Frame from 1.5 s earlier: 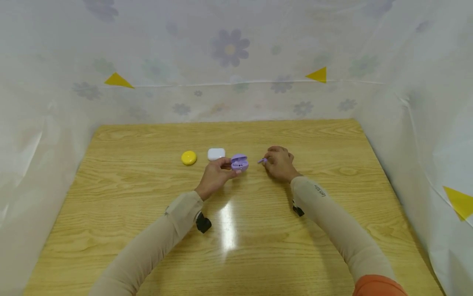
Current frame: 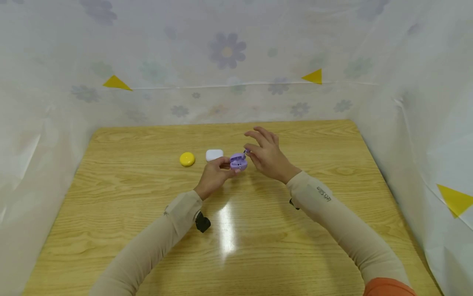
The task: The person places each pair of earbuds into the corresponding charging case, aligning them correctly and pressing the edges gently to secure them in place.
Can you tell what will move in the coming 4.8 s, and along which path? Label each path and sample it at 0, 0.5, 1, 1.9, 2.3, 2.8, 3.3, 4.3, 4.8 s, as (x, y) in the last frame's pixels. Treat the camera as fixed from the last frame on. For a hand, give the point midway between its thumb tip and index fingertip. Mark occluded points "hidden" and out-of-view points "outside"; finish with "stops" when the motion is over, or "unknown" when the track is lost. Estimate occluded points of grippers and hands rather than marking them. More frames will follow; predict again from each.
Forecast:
right hand: (249, 152) (246, 156) (245, 158) (244, 160) (244, 161) stops

